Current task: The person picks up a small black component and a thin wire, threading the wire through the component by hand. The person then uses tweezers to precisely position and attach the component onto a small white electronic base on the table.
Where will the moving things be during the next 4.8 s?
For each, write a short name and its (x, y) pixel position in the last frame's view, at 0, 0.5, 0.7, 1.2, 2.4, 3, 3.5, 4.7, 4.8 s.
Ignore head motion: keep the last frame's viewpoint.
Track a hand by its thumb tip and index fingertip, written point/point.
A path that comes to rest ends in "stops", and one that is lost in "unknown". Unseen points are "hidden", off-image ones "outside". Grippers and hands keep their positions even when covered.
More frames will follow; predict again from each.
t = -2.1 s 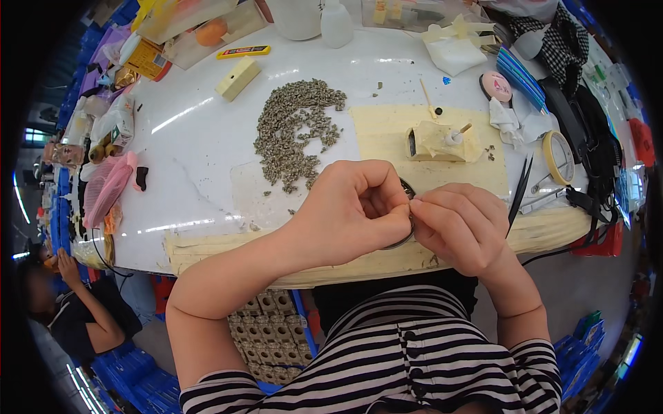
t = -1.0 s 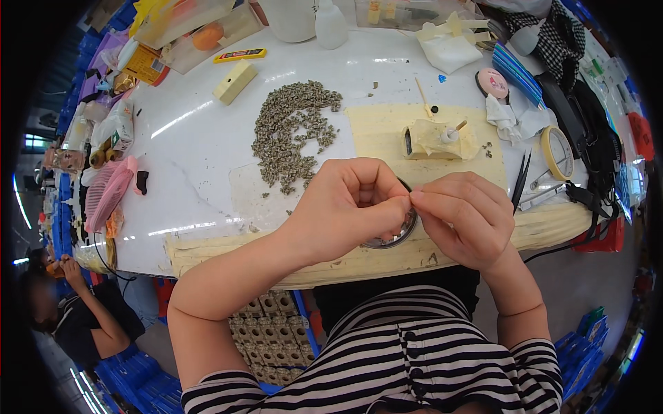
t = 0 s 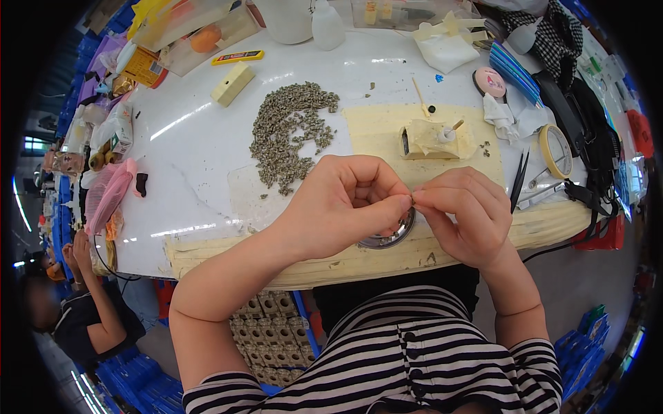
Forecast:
left hand: (408, 206)/(402, 206) (409, 220)/(404, 216) (408, 230)/(404, 226) (405, 229)/(403, 224) (403, 206)/(401, 200) (402, 206)/(399, 201) (401, 215)/(395, 211) (406, 201)/(404, 200) (404, 200)/(401, 201)

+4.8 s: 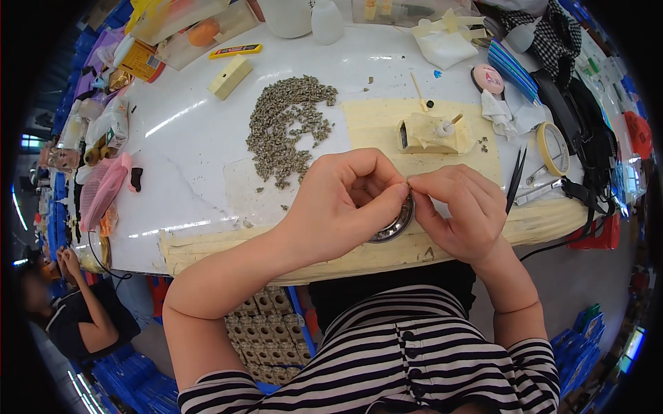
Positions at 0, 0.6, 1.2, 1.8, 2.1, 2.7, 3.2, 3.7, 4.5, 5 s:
small black component: (407, 182) hidden hidden (411, 181) (407, 181) (409, 197) (424, 196) stops
left hand: (403, 194)/(399, 195) (402, 195)/(395, 200) (406, 192)/(396, 205) (401, 191)/(400, 190) (401, 192)/(399, 191) (398, 206)/(393, 201) (398, 189)/(396, 190) (405, 234)/(405, 230) (402, 215)/(401, 209) (396, 222)/(402, 218)
right hand: (419, 186)/(423, 181) (418, 189)/(419, 182) (415, 194)/(418, 189) (420, 185)/(425, 179) (417, 190)/(423, 182) (416, 202)/(423, 198) (453, 196)/(453, 191) (454, 202)/(460, 198) (438, 222)/(446, 215) (441, 216)/(449, 210)

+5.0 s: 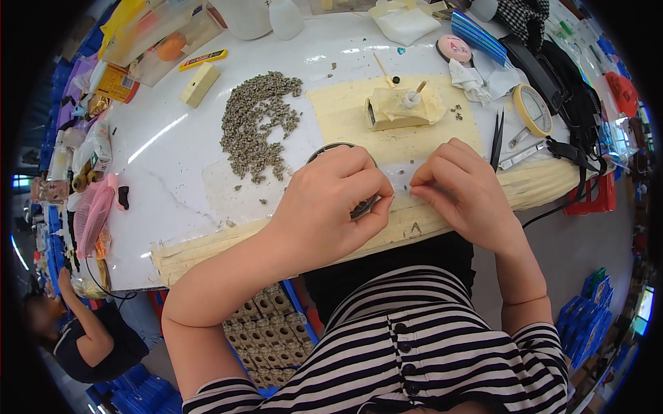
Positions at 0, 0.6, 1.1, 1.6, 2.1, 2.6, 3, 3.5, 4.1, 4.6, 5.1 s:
tiny thin wire piece: hidden hidden hidden hidden hidden hidden (394, 164) (372, 142) (376, 141) (376, 148) (377, 149)
left hand: (376, 201)/(381, 196) (378, 205)/(381, 200) (378, 209)/(381, 204) (377, 208)/(382, 202) (375, 205)/(384, 197) (376, 202)/(389, 191) (386, 174)/(393, 174) (358, 139)/(370, 143) (357, 141)/(367, 145) (358, 144)/(366, 148) (364, 144)/(373, 153)
right hand: (422, 189)/(430, 183) (432, 179)/(438, 170) (433, 170)/(441, 164) (438, 164)/(445, 160) (422, 167)/(427, 160) (420, 166)/(428, 160) (398, 162)/(407, 152) (382, 146)/(384, 131) (396, 147)/(396, 132) (394, 160)/(388, 145) (390, 157)/(383, 140)

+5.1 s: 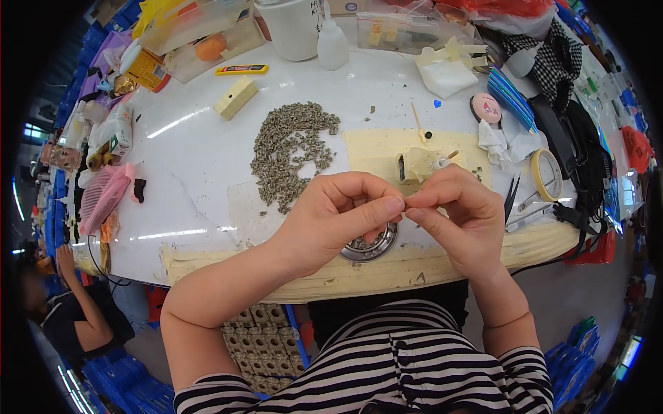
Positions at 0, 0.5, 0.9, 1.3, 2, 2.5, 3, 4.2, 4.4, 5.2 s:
left hand: (394, 203)/(399, 209) (397, 208)/(396, 207) (390, 204)/(393, 200) (389, 204)/(400, 199) (389, 212)/(398, 206) (391, 226)/(398, 217) (394, 219)/(402, 211) (392, 204)/(401, 208) stops
right hand: (413, 216)/(411, 201) (414, 213)/(417, 201) (415, 217)/(428, 209) (416, 215)/(426, 209) (448, 211)/(460, 196) (419, 213)/(425, 207) (416, 213)/(420, 205) (415, 212)/(422, 205) (415, 212)/(421, 205) (437, 206)/(444, 193)

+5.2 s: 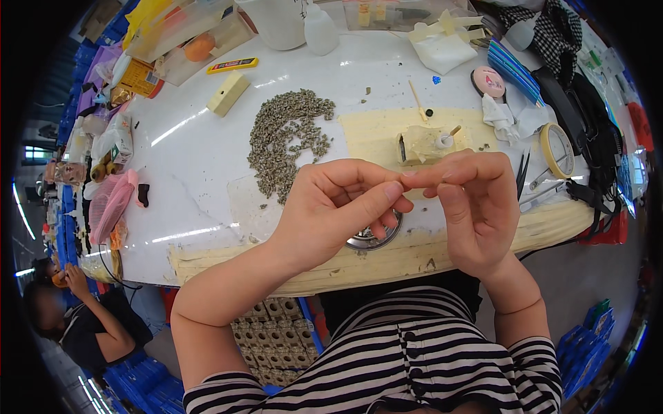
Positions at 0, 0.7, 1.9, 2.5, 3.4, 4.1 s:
black tweezers: (521, 178) (521, 178) (521, 178) (522, 193) (494, 192) (483, 190)
tiny thin wire piece: (402, 178) (401, 175) (395, 187) (401, 182) (392, 168) (399, 175)
left hand: (391, 186)/(404, 189) (389, 187)/(395, 178) (389, 185)/(389, 188) (387, 177)/(393, 185) (375, 163)/(391, 172) (381, 170)/(399, 176)
right hand: (440, 186)/(447, 172) (428, 188)/(431, 176) (451, 191)/(449, 175) (537, 189)/(532, 171) (455, 203)/(454, 170) (447, 200)/(444, 174)

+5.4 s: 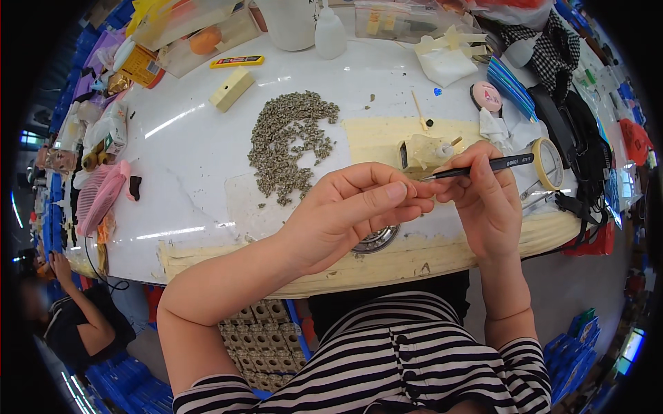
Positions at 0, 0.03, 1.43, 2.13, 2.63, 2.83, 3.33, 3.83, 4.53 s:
black tweezers: (482, 167) (481, 167) (483, 182) (484, 184) (485, 186) (485, 188) (490, 188) (514, 180) (510, 181)
tiny thin wire piece: (410, 184) (410, 185) (403, 181) (403, 180) (404, 181) (405, 180) (410, 180) (451, 152) (449, 151)
right hand: (487, 157)/(456, 163) (487, 158)/(457, 163) (467, 179)/(449, 173) (467, 180)/(450, 174) (464, 182)/(450, 174) (465, 185)/(451, 176) (477, 184)/(457, 174) (494, 168)/(483, 159) (488, 169)/(479, 158)

